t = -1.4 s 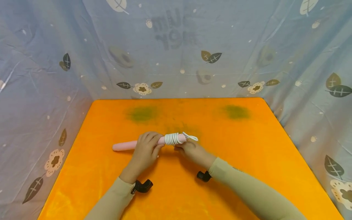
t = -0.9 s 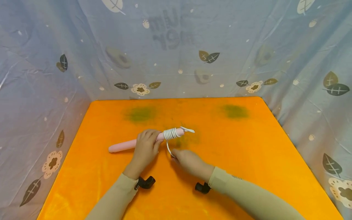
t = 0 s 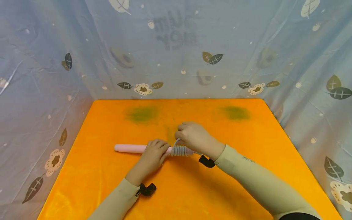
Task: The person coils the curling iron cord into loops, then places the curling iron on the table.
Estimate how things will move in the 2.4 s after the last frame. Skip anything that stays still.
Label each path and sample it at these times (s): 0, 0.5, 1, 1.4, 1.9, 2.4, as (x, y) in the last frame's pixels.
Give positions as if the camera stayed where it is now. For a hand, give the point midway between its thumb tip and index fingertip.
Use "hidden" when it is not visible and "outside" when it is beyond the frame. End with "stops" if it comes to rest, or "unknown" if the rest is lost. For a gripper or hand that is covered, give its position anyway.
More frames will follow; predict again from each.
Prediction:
pink curling iron with white cord: (155, 150) (157, 152) (158, 148) (157, 139) stops
left hand: (171, 151) (173, 154) (172, 150) (173, 137) (174, 133) (175, 134)
right hand: (178, 144) (180, 136) (180, 141) (176, 149) (181, 145) (182, 146)

